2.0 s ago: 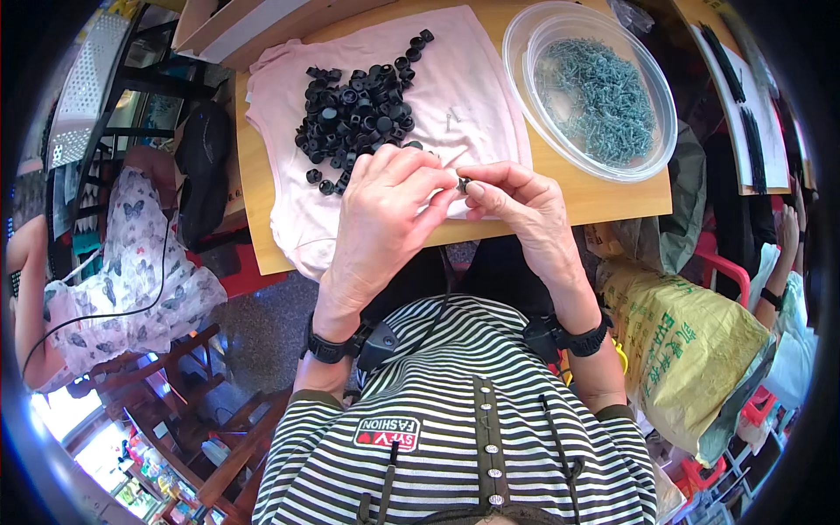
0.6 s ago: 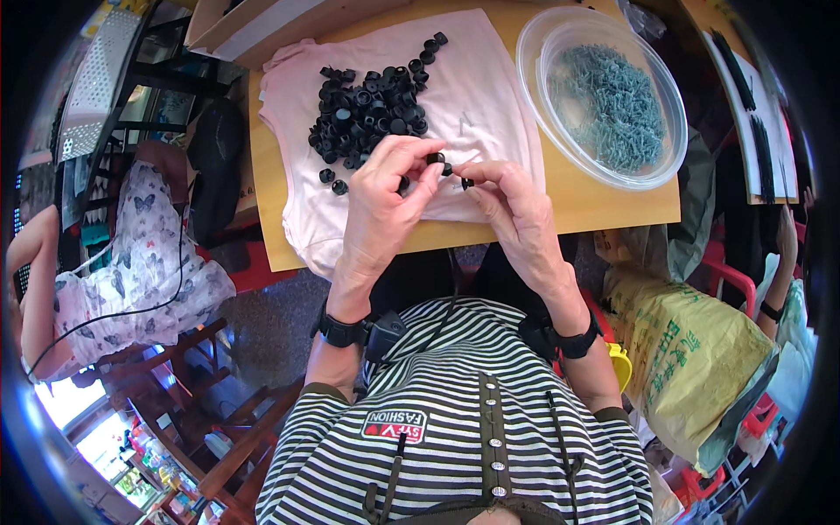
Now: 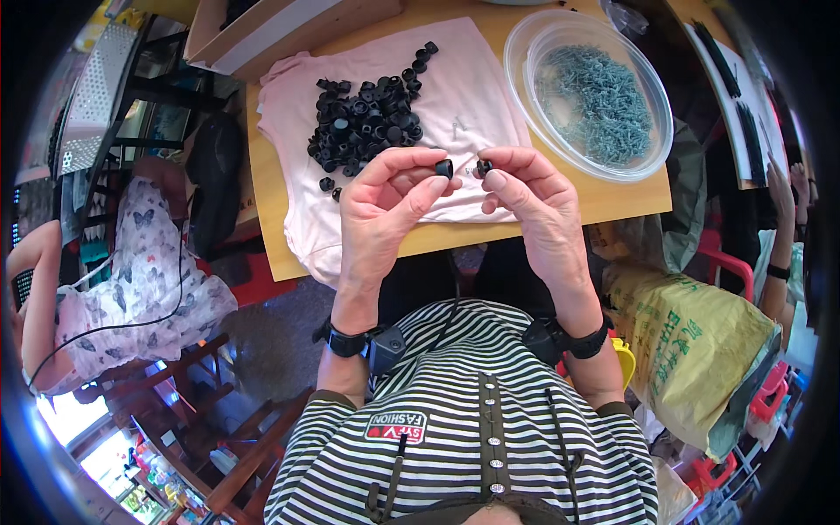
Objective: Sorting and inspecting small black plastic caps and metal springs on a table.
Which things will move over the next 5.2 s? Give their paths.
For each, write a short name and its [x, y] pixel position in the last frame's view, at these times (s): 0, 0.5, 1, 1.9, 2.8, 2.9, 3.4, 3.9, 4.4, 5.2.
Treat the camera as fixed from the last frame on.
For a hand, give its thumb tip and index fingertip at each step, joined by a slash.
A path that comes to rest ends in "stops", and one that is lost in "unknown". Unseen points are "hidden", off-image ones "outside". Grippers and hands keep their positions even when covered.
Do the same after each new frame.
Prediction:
small black plastic insert: [484, 167] [504, 170] [477, 179] [483, 170] [475, 159] [474, 159] [467, 157] hidden hidden hidden
black plastic cap: [444, 168] [461, 180] [453, 176] [473, 177] [469, 168] [469, 168] [462, 158] hidden hidden hidden
small black plastic insert: hidden hidden hidden hidden hidden hidden hidden [430, 155] [443, 153] [489, 164]
left hand: [436, 184]/[433, 151] [449, 195]/[451, 164] [436, 189]/[436, 154] [463, 195]/[457, 161] [463, 186]/[455, 166] [461, 185]/[453, 165] [454, 174]/[448, 155] [408, 169]/[399, 152] [418, 157]/[418, 142] [452, 140]/[448, 133]
right hand: [497, 177]/[486, 156] [520, 180]/[504, 157] [486, 197]/[491, 170] [489, 180]/[487, 155] [483, 181]/[482, 147] [482, 180]/[480, 146] [475, 170]/[475, 146] outside [461, 163]/[461, 143] [498, 180]/[492, 156]

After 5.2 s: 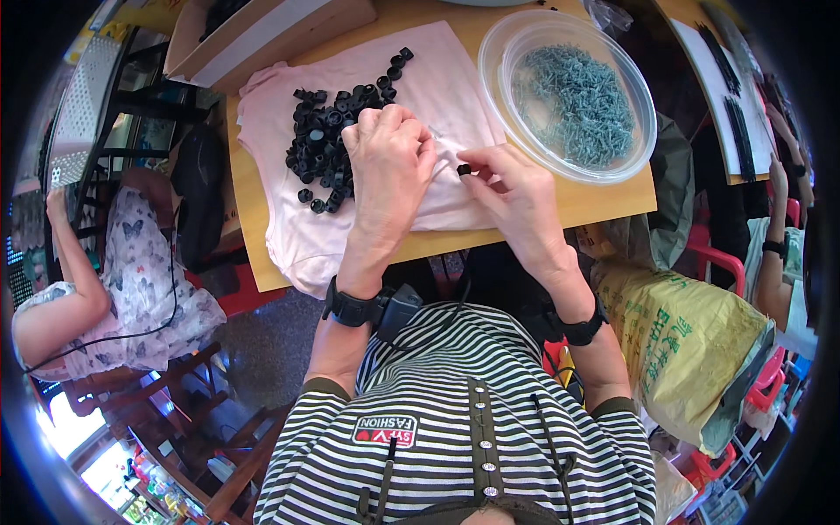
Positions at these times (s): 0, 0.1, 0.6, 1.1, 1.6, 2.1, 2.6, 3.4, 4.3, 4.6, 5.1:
small black plastic insert: [463, 169] [465, 171] [454, 181] [443, 190] [435, 193] [429, 199] [446, 187] [457, 183] [448, 176] [465, 176] [456, 199]
black plastic cap: hidden hidden hidden hidden [392, 164] [392, 164] [406, 163] [424, 163] [413, 166] [424, 175] [428, 196]
small metal spring: hidden hidden [442, 173] [434, 183] [429, 189] [429, 192] hidden hidden hidden [461, 175] [448, 196]
left hand: [428, 146]/[423, 139] [427, 150]/[423, 145] [426, 184]/[422, 162] [421, 198]/[417, 184] [418, 204]/[416, 191] [421, 206]/[419, 190] [405, 176]/[398, 153] [422, 174]/[427, 143] [412, 182]/[405, 156] [418, 191]/[413, 157] [423, 210]/[419, 176]
right hand: [474, 184]/[467, 160] [472, 184]/[469, 159] [476, 184]/[456, 169] [467, 189]/[447, 179] [459, 192]/[440, 185] [447, 201]/[434, 187] [459, 195]/[445, 178] [463, 189]/[460, 175] [461, 180]/[452, 167] [488, 178]/[471, 161] [472, 204]/[470, 179]

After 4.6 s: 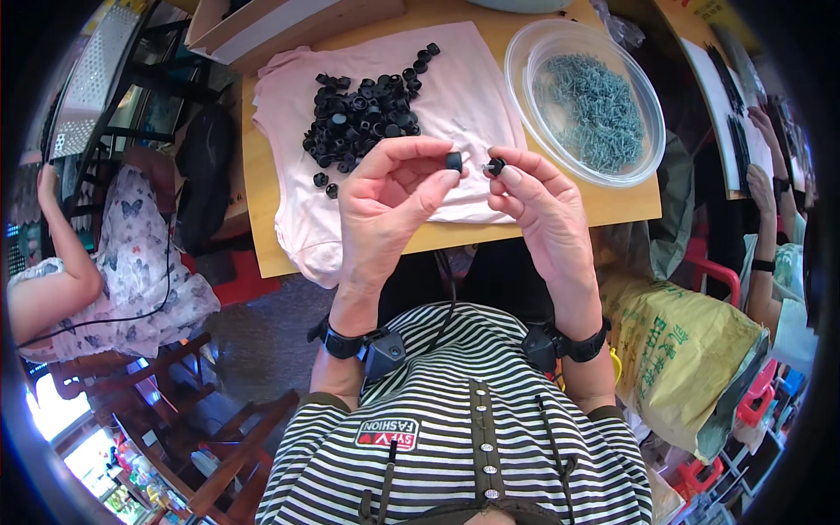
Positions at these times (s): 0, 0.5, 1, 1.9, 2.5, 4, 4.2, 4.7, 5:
small black plastic insert: [495, 165] [488, 183] [483, 180] [478, 173] [473, 161] hidden hidden hidden hidden
black plastic cap: [454, 161] [457, 181] [468, 181] [471, 179] [465, 162] hidden hidden hidden hidden
small black plastic insert: hidden hidden hidden hidden hidden [429, 161] [431, 160] [475, 165] [480, 168]
small metal spring: [484, 167] [476, 184] hidden hidden hidden hidden hidden hidden hidden
left hand: [444, 178]/[441, 144] [449, 197]/[446, 163] [455, 199]/[454, 164] [461, 200]/[458, 170] [462, 186]/[455, 164] [421, 161]/[421, 145] [417, 128]/[418, 119] [453, 133]/[457, 124] [449, 133]/[452, 126]
right hand: [512, 171]/[495, 154] [499, 193]/[498, 169] [486, 195]/[494, 177] [488, 191]/[492, 161] [476, 179]/[477, 151] [463, 149]/[464, 136] [444, 169]/[438, 153] [484, 177]/[479, 159] [488, 184]/[485, 168]

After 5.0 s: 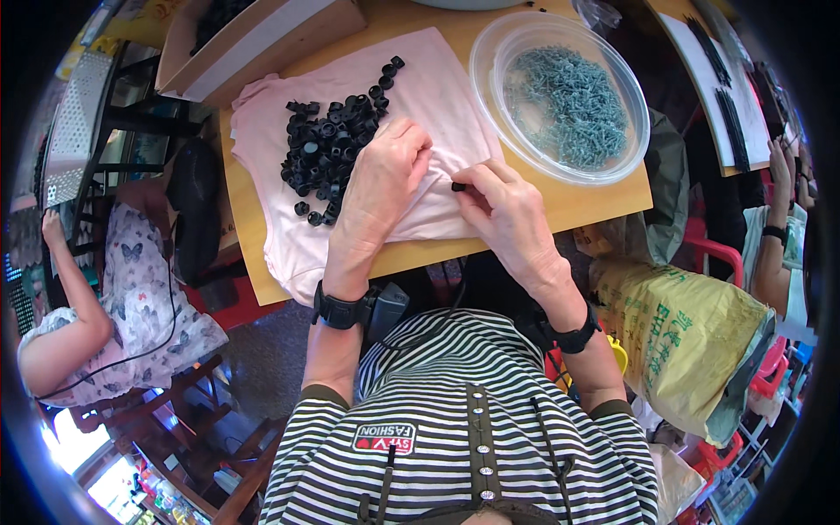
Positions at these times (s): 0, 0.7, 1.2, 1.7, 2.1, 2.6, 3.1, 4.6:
small black plastic insert: [458, 186] [450, 185] [434, 192] [445, 190] [443, 200] [426, 196] [452, 191] [449, 198]
black plastic cap: hidden hidden hidden [387, 177] [390, 177] [411, 187] [427, 191] [417, 198]
small metal spring: hidden [436, 184] [421, 192] hidden hidden hidden [441, 191] [435, 197]
left hand: [425, 152]/[427, 144] [412, 188]/[420, 178] [404, 196]/[408, 186] [368, 197]/[362, 177] [387, 190]/[383, 173] [419, 200]/[412, 173] [423, 209]/[422, 181] [406, 214]/[403, 180]
right hand: [469, 200]/[464, 184] [473, 192]/[448, 174] [456, 197]/[435, 184] [454, 198]/[445, 184] [453, 211]/[443, 197] [432, 211]/[426, 190] [468, 199]/[452, 178] [454, 212]/[456, 186]

